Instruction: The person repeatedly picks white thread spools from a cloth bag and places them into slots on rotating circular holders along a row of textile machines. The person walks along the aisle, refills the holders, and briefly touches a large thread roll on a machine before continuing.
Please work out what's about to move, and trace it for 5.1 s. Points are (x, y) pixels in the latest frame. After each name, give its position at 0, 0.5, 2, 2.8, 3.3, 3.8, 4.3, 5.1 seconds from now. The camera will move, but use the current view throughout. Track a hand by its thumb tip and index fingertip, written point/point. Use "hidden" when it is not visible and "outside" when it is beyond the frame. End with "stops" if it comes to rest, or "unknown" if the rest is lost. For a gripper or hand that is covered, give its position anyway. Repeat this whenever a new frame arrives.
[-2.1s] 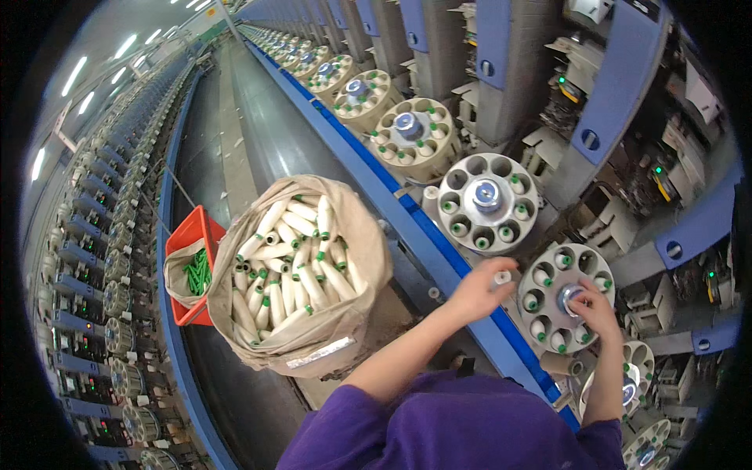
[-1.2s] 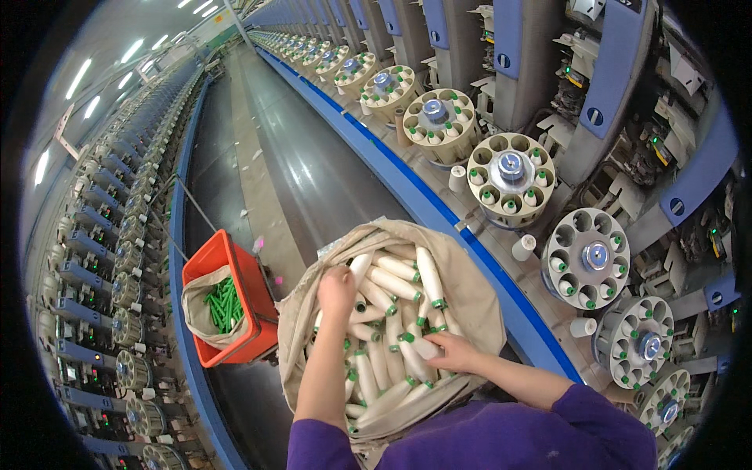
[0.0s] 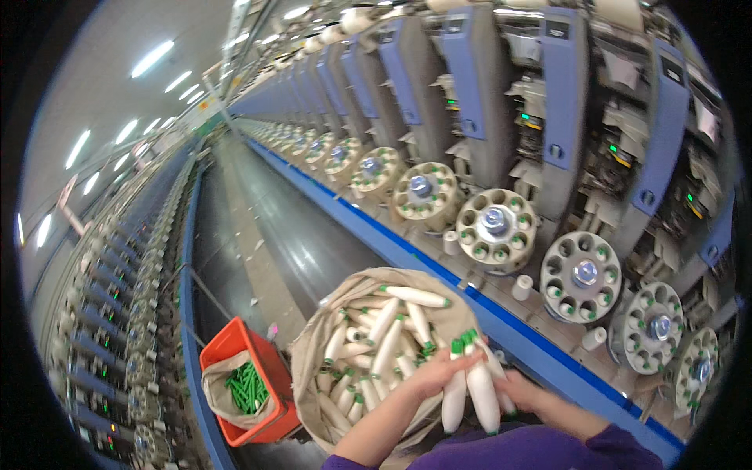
bunch of white thread spools: (472, 385) (539, 255) (519, 268) (519, 267) (502, 267) (510, 271) (515, 270) (516, 263)
left hand: (479, 353)/(483, 348) (516, 232)/(527, 222) (493, 240)/(507, 233) (493, 240)/(507, 232) (472, 241)/(486, 231) (485, 242)/(499, 234) (493, 243)/(507, 235) (494, 234)/(508, 229)
right hand: (489, 377)/(480, 381) (652, 257)/(637, 269) (573, 261)/(562, 260) (601, 261)/(600, 256) (623, 267)/(622, 277) (556, 270)/(560, 240) (564, 260)/(564, 260) (604, 272)/(599, 277)

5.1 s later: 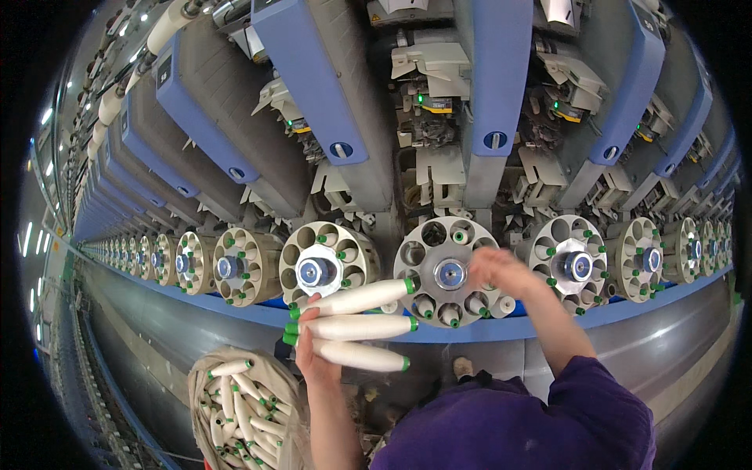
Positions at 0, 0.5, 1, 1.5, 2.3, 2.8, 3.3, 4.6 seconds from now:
bunch of white thread spools: (355, 327) (415, 290) (415, 290) (415, 290) hidden hidden hidden hidden
bunch of white thread spools: hidden hidden hidden hidden (254, 455) (204, 370) (204, 296) (227, 300)
left hand: (302, 331)/(316, 310) (401, 307)/(390, 280) (363, 364)/(359, 357) (246, 451)/(251, 454) (242, 440)/(235, 438) (162, 362)/(173, 358) (166, 302)/(174, 296) (191, 298)/(198, 291)
right hand: (472, 265)/(469, 273) (574, 272)/(568, 291) (468, 266)/(471, 263) (331, 362)/(325, 357) (284, 441)/(285, 425) (227, 359)/(233, 376) (244, 272)/(248, 271) (266, 293)/(274, 304)

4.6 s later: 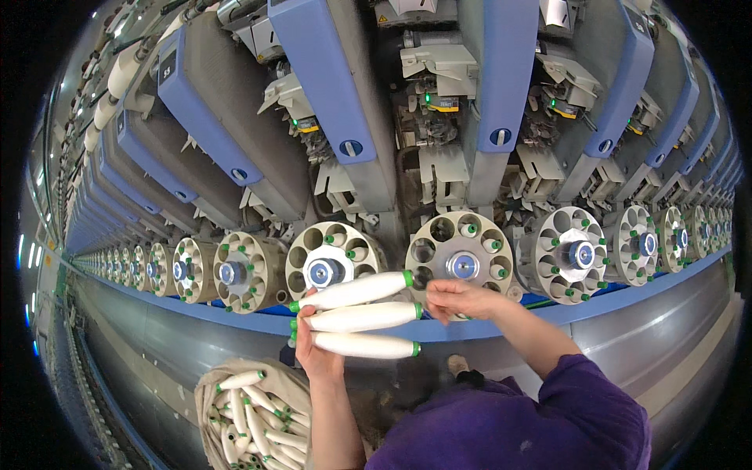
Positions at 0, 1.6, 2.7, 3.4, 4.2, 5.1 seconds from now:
bunch of white thread spools: (358, 317) (430, 291) (430, 291) hidden hidden hidden
bunch of white thread spools: hidden hidden (231, 444) (218, 328) (234, 302) (257, 298)
left hand: (297, 322)/(312, 311) (346, 336)/(338, 328) (210, 438)/(210, 429) (160, 334)/(170, 323) (179, 304)/(188, 296) (197, 298)/(208, 285)
right hand: (429, 297)/(436, 310) (483, 252)/(481, 247) (214, 392)/(209, 381) (332, 259)/(326, 267) (339, 241)/(339, 256) (303, 298)/(305, 289)

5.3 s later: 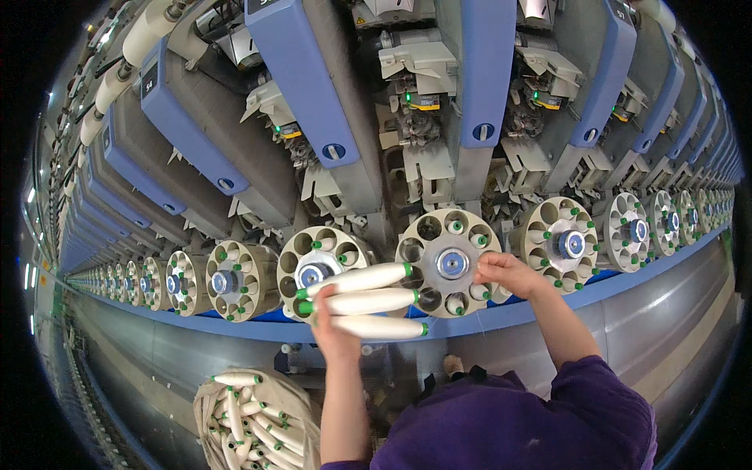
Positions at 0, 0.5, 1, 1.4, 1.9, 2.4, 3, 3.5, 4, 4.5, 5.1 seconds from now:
bunch of white thread spools: (367, 302) (412, 273) (425, 277) (425, 277) (425, 277) (425, 277) (425, 277) (425, 277) hidden hidden hidden
bunch of white thread spools: hidden hidden hidden hidden (230, 415) (241, 453) (239, 418) (224, 347) (230, 316) (224, 308) (232, 300)
left hand: (320, 299)/(333, 286) (426, 267)/(421, 257) (408, 284)/(414, 293) (251, 401)/(243, 397) (232, 421)/(225, 420) (213, 439)/(217, 439) (205, 421)/(208, 407) (185, 356)/(189, 341) (183, 321)/(196, 309) (175, 307)/(189, 296) (182, 299)/(195, 286)
right hand: (473, 276)/(469, 284) (486, 299)/(483, 309) (456, 262)/(457, 266) (414, 255)/(411, 247) (252, 413)/(246, 401) (250, 417)/(238, 400) (222, 408)/(232, 400) (334, 284)/(329, 294) (373, 237)/(370, 252) (275, 279)/(283, 289) (285, 347)/(283, 344)

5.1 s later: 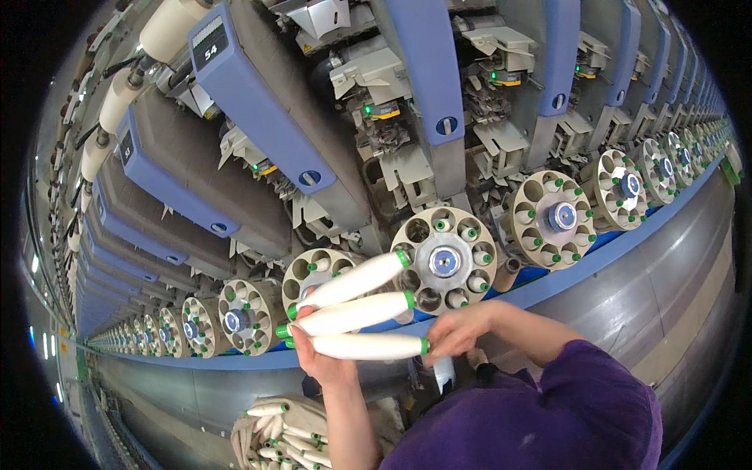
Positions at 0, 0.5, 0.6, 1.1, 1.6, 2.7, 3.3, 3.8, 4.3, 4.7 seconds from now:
beige cloth bag of spools: (294, 435) (294, 435) (294, 435) (294, 435) (294, 435) outside outside (232, 431) stops
bunch of white thread spools: (356, 314) (393, 285) (405, 282) (419, 278) (419, 278) (419, 278) (419, 278) (419, 278) (419, 278) hidden
bunch of white thread spools: hidden hidden hidden hidden hidden hidden (344, 450) (374, 417) (307, 435) (242, 332)
left hand: (291, 330)/(308, 307) (380, 280)/(376, 276) (412, 274)/(406, 268) (385, 280)/(406, 301) (406, 349)/(395, 338) outside outside/(335, 456) (325, 456)/(315, 443) (259, 422)/(274, 416) (191, 354)/(196, 338)
right hand: (445, 345)/(434, 344) (528, 199)/(525, 218) (519, 223)/(518, 241) (429, 277)/(430, 284) (463, 224)/(467, 223) (364, 442)/(356, 428) (364, 450)/(353, 435) (381, 416)/(384, 410) (314, 409)/(317, 404) (382, 273)/(391, 291)

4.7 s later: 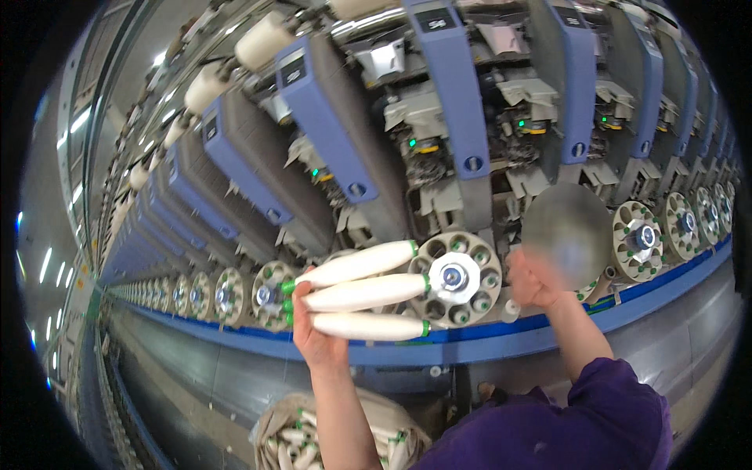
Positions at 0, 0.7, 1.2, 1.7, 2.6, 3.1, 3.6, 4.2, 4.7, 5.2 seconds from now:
beige cloth bag of spools: (335, 437) (335, 437) (335, 437) (335, 437) (335, 437) (335, 437) (335, 437) (335, 437) (335, 437) (293, 441)
bunch of white thread spools: (362, 293) (375, 290) (357, 312) (353, 331) (384, 316) (395, 297) (428, 300) stops
white thread spool with green tip: hidden hidden hidden hidden hidden hidden hidden hidden (315, 440) (330, 450)
left hand: (293, 302)/(308, 284) (310, 288)/(328, 271) (294, 311)/(311, 294) (294, 322)/(310, 310) (323, 318)/(338, 301) (369, 293)/(371, 288) (463, 284)/(475, 297) (411, 353)/(408, 347) (291, 467)/(293, 469) outside
right hand: (528, 252)/(534, 270) (433, 258)/(422, 264) (431, 286)/(424, 285) (435, 318)/(448, 337) (488, 253)/(480, 261) (498, 244)/(492, 257) (452, 225)/(451, 239) (463, 237)/(464, 237) (330, 401)/(327, 399) (345, 451)/(344, 437)

